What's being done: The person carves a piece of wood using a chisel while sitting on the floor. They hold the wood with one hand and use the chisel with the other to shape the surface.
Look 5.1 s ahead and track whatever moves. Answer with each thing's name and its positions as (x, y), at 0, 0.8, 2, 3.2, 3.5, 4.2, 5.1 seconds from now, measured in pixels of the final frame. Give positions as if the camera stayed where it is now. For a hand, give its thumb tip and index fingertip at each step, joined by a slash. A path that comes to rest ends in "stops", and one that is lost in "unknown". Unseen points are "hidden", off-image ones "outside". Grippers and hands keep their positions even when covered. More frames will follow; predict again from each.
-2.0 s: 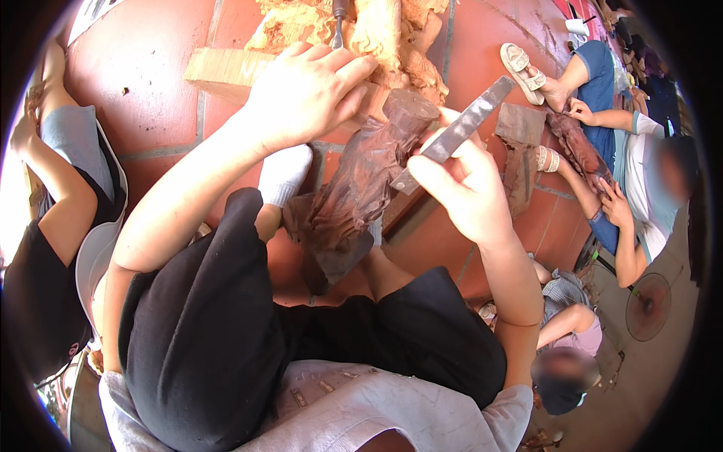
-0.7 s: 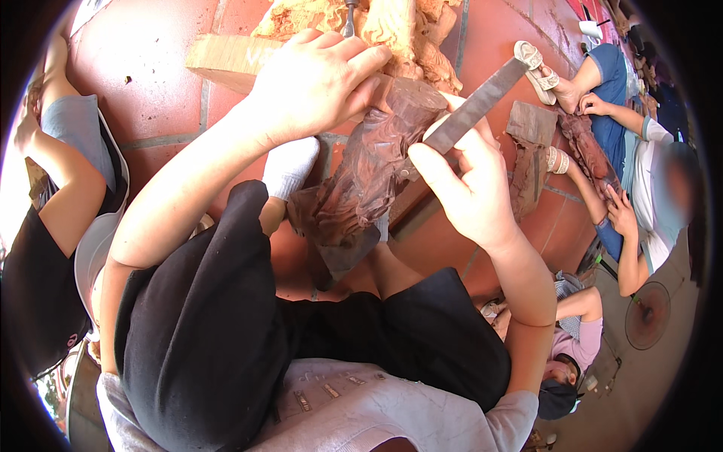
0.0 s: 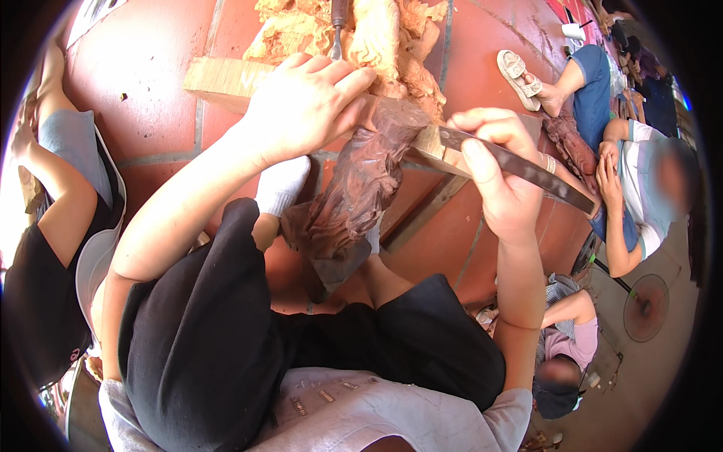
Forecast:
dark brown carved wooden figurine: (355, 194) (346, 205) (346, 197) (345, 202) (344, 204) (343, 203) (360, 232)
flat metal chisel blade: (517, 166) hidden (430, 167) hidden hidden (444, 127) (474, 222)
left hand: (351, 104)/(371, 73) (326, 105)/(353, 69) (327, 104)/(353, 70) (333, 105)/(356, 71) (333, 104)/(354, 72) (331, 105)/(352, 70) (391, 190)/(405, 140)
right hand: (464, 146)/(474, 145) (402, 158)/(419, 152) (401, 156)/(405, 139) (384, 148)/(406, 142) (384, 146)/(404, 142) (406, 142)/(418, 137) (458, 210)/(441, 201)

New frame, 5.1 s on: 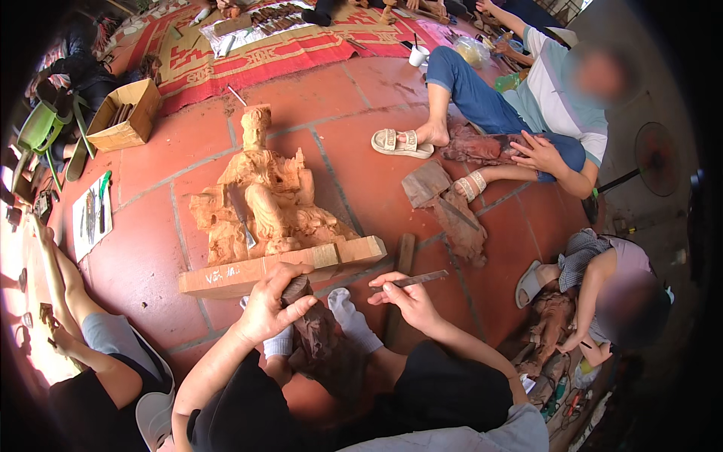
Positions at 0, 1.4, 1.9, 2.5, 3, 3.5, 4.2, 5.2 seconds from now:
dark brown carved wooden figurine: (317, 336) (324, 335) (321, 330) (319, 329) (324, 330) (324, 335) (330, 309) (325, 317)
flat metal chisel blade: (411, 280) (367, 329) (373, 331) (428, 299) (539, 247) (380, 254) (322, 248) (306, 248)
left hand: (313, 300)/(305, 267) (302, 279)/(287, 271) (310, 260)/(297, 250) (313, 262)/(305, 243) (285, 248)/(287, 215) (331, 316)/(316, 281) (341, 355)/(345, 330) (339, 356)/(343, 332)
right hand: (390, 282)/(377, 284) (358, 328)/(365, 344) (365, 331)/(370, 346) (429, 293)/(419, 298) (514, 241)/(515, 231) (353, 267)/(355, 253) (315, 270)/(314, 256) (304, 277)/(306, 266)

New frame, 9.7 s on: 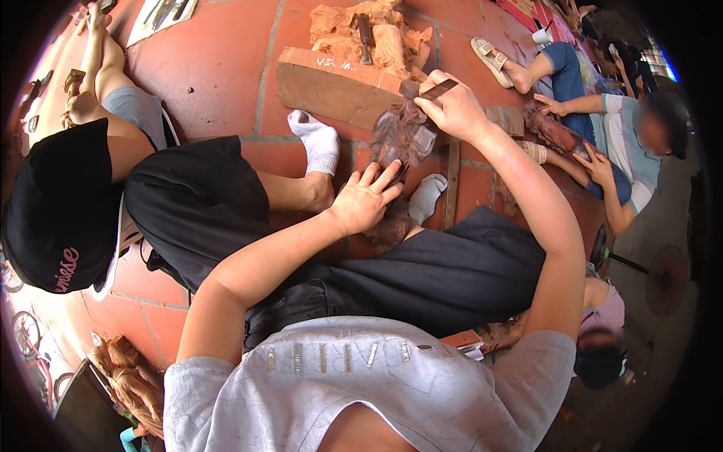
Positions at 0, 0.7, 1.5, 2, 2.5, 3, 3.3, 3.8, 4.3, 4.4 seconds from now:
flat metal chisel blade: (435, 92) (437, 91) (450, 96) (449, 91) (449, 94) (447, 91) (433, 98) (422, 97) (418, 99) (418, 91)

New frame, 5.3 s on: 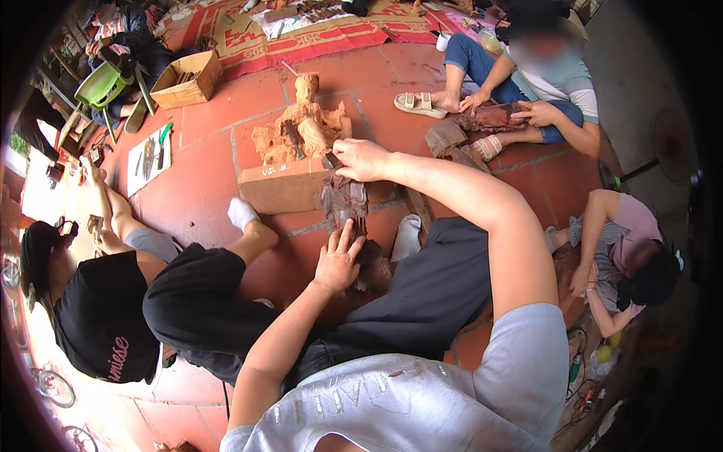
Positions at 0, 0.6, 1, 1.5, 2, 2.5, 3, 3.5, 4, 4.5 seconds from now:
flat metal chisel blade: (333, 162) (352, 150) (352, 153) (355, 155) (352, 153) (348, 157) (350, 152) (354, 159) (353, 155) (362, 142)
right hand: (338, 176)/(336, 161) (345, 169)/(346, 162) (344, 171)/(345, 164) (345, 171)/(347, 165) (346, 171)/(346, 166) (344, 170)/(345, 164) (345, 170)/(345, 163) (346, 172)/(346, 165) (345, 171)/(347, 164) (347, 160)/(349, 154)

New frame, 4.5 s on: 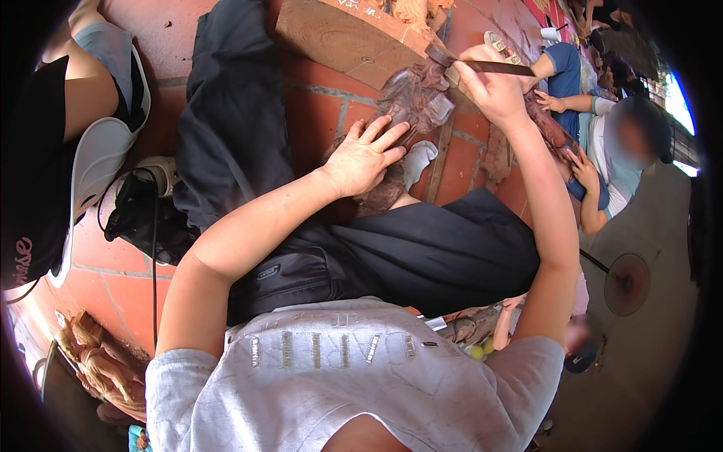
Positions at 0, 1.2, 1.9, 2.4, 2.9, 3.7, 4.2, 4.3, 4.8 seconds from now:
flat metal chisel blade: (493, 68) (439, 63) (444, 65) (442, 68) (454, 60) (443, 61) (448, 60) (452, 58) (437, 64)
right hand: (458, 66)/(463, 61) (409, 74)/(419, 68) (414, 73)/(422, 66) (409, 77)/(418, 70) (417, 70)/(426, 64) (412, 71)/(423, 67) (416, 69)/(424, 65) (417, 66)/(425, 63) (410, 70)/(422, 67)

